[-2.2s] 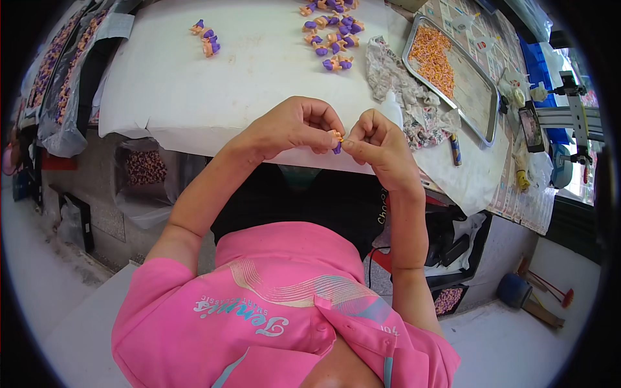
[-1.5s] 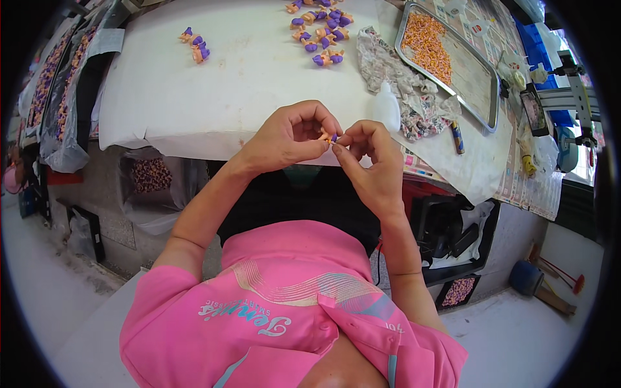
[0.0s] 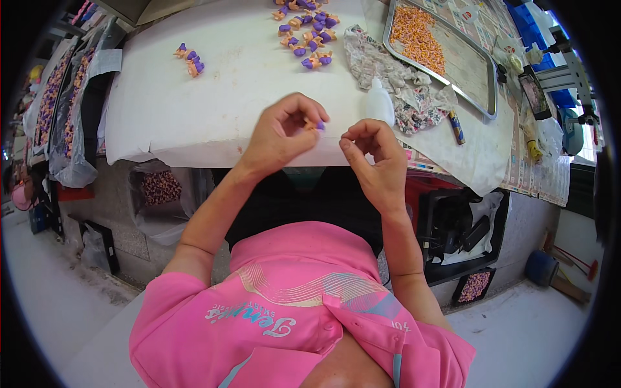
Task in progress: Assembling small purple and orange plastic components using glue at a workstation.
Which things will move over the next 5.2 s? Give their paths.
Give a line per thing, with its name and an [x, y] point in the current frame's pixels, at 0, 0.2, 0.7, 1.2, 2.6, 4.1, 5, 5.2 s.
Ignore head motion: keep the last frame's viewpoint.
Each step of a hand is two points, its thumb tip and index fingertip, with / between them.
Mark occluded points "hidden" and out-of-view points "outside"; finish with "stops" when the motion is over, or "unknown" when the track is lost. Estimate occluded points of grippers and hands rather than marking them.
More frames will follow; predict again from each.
white glue bottle: [378, 105] [378, 105] [387, 94] [416, 104] [402, 138] [398, 97] stops
purple and orange figurine: [314, 125] [233, 71] [200, 57] stops
purple and orange figurine: [310, 62] [310, 62] [310, 62] [317, 60] [337, 117] stops
left hand: [317, 134]/[317, 123] [231, 70]/[233, 59] [257, 43]/[256, 27] [314, 48]/[318, 34] [343, 114]/[341, 104] [349, 107]/[349, 98] [337, 106]/[338, 95] [337, 107]/[337, 96]
right hand: [342, 145]/[351, 132] [369, 115]/[378, 108] [383, 93]/[408, 77] [419, 96]/[443, 77] [397, 140]/[415, 127] [441, 62]/[446, 57] [440, 29]/[442, 27] [440, 31]/[441, 28]

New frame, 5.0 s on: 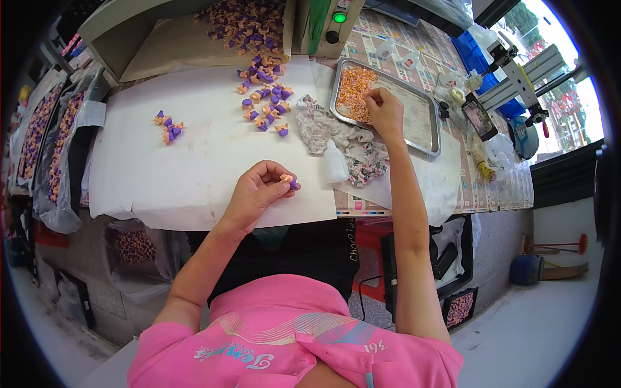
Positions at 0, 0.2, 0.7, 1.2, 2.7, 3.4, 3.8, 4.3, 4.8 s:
tiny orange plastic part: hidden hidden hidden [303, 171] [292, 194] [291, 196] stops
left hand: [288, 182]/[288, 174] [288, 183]/[288, 174] [288, 183]/[287, 177] [280, 181]/[282, 174] [287, 195]/[289, 186] [289, 198]/[289, 188] [286, 200]/[286, 193] [285, 200]/[288, 190] [287, 201]/[290, 189]
right hand: [367, 98]/[369, 96] [367, 101]/[368, 97] [365, 100]/[365, 96] [307, 175]/[306, 169] [297, 195]/[303, 189] [296, 197]/[304, 197] [294, 199]/[303, 200] [293, 199]/[299, 194] [294, 199]/[299, 191]

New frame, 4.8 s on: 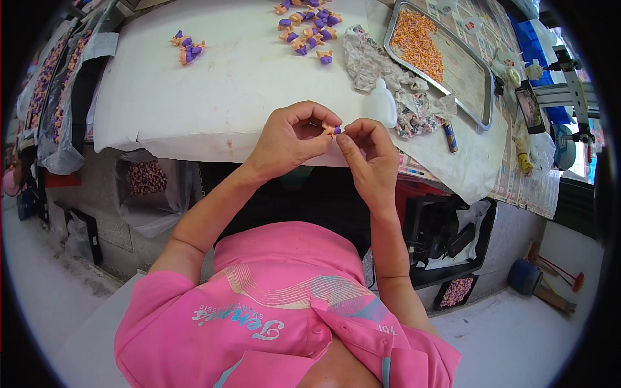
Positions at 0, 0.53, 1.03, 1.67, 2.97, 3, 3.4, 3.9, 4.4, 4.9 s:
white glue bottle: [381, 104] [381, 104] [393, 104] [394, 135] [377, 149] [378, 149] [381, 149] [386, 108] [387, 99] [387, 99]
purple and orange figurine: [332, 130] [208, 53] stops
purple and orange figurine: [301, 48] [301, 48] [301, 48] [307, 90] [317, 119] [317, 120] [317, 121] [318, 123] stops
left hand: [329, 138]/[336, 123] [213, 47]/[212, 38] [299, 33]/[297, 16] [317, 97]/[319, 83] [319, 130]/[319, 116] [319, 130]/[319, 116] [321, 132]/[321, 116] [346, 133]/[347, 115] [358, 130]/[358, 115] [351, 136]/[353, 118]
right hand: [340, 138]/[348, 128] [407, 116]/[416, 111] [402, 109]/[425, 97] [396, 141]/[412, 123] [358, 156]/[381, 141] [359, 157]/[381, 141] [367, 156]/[387, 141] [409, 111]/[428, 111] [460, 80]/[468, 71] [449, 59]/[448, 55]

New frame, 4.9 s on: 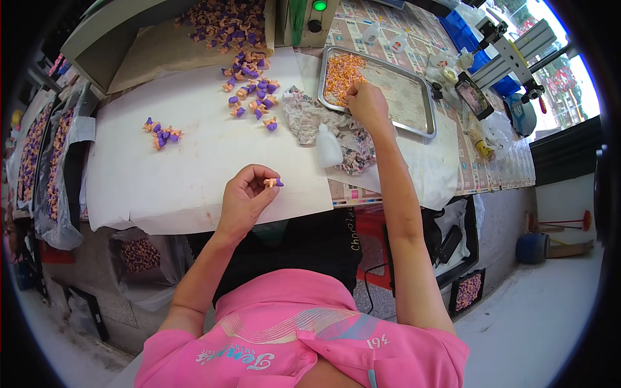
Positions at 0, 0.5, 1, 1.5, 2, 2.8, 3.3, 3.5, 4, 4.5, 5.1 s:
white glue bottle: [328, 147] [328, 147] [328, 147] [328, 147] [328, 147] [328, 147] [328, 147] [328, 147] [326, 144] [337, 149] [324, 182]
purple and orange figurine: [274, 182] [265, 178] [262, 183] [268, 186] [273, 190] [274, 190] [252, 172] [185, 150] [172, 144] stops
purple and orange figurine: [238, 111] [238, 111] [238, 111] [238, 111] [238, 111] [238, 111] [238, 111] [238, 111] [238, 111] [240, 118] [274, 174]
tiny orange plastic part: hidden [293, 148] [257, 189] [262, 192] [265, 196] [266, 197] hidden hidden hidden hidden hidden
left hand: [278, 189]/[276, 178] [262, 184]/[261, 174] [255, 191]/[255, 181] [261, 194]/[261, 185] [263, 200]/[266, 189] [262, 200]/[265, 190] [245, 180]/[247, 172] [193, 156]/[189, 149] [214, 132]/[210, 122] [237, 124]/[234, 117] [261, 185]/[261, 177]
right hand: [351, 99]/[351, 95] [297, 152]/[297, 148] [262, 190]/[268, 179] [267, 193]/[274, 183] [271, 197]/[279, 188] [272, 198]/[275, 184] [282, 184]/[285, 174] [315, 156]/[323, 146] [311, 150]/[324, 134] [320, 157]/[329, 140] [291, 191]/[303, 177]

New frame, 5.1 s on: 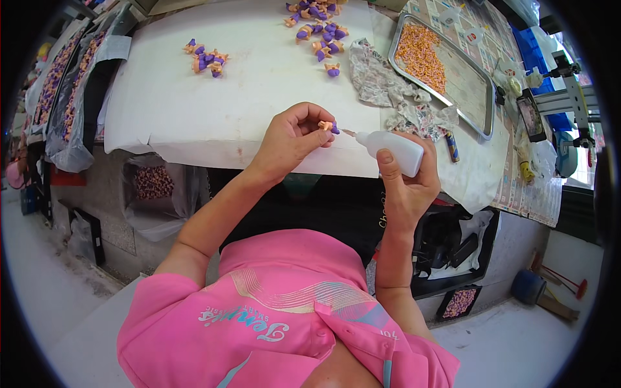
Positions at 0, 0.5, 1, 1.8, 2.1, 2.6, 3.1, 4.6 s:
white glue bottle: [393, 151] [386, 151] [385, 151] [399, 137] [390, 114] stops
right hand: [378, 151]/[395, 139] [368, 151]/[385, 138] [367, 152]/[383, 139] [393, 135]/[407, 130] [400, 111]/[416, 104] [442, 79]/[443, 73] [428, 53]/[430, 53] [334, 143]/[340, 132]

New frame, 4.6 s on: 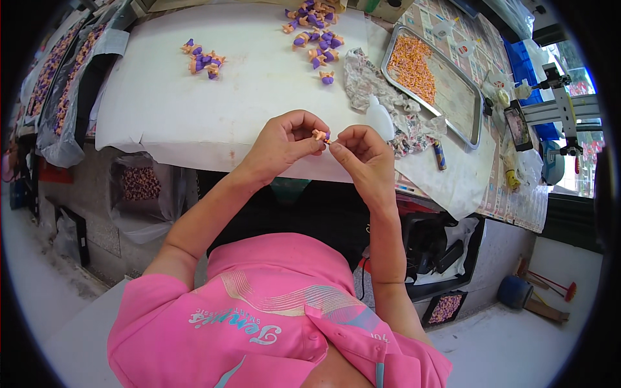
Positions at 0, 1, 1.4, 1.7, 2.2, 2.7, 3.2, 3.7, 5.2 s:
purple and orange figurine: [321, 136] [325, 144] [324, 146] [323, 147] [322, 151] [326, 151] [330, 149] [328, 149] [269, 97]
tiny orange plastic part: [328, 143] [328, 147] [326, 149] [325, 151] [323, 154] [329, 153] [332, 154] [329, 153] hidden
left hand: [324, 138]/[326, 132] [323, 152]/[330, 140] [321, 152]/[329, 141] [320, 153]/[327, 143] [319, 155]/[326, 146] [324, 156]/[330, 146] [328, 156]/[334, 146] [325, 154]/[329, 147] [270, 99]/[275, 92]
right hand: [333, 147]/[339, 137] [332, 151]/[345, 144] [330, 153]/[345, 152] [328, 156]/[345, 158] [327, 158]/[340, 155] [330, 158]/[337, 150] [335, 157]/[341, 157] [333, 156]/[336, 155] [342, 151]/[344, 145]

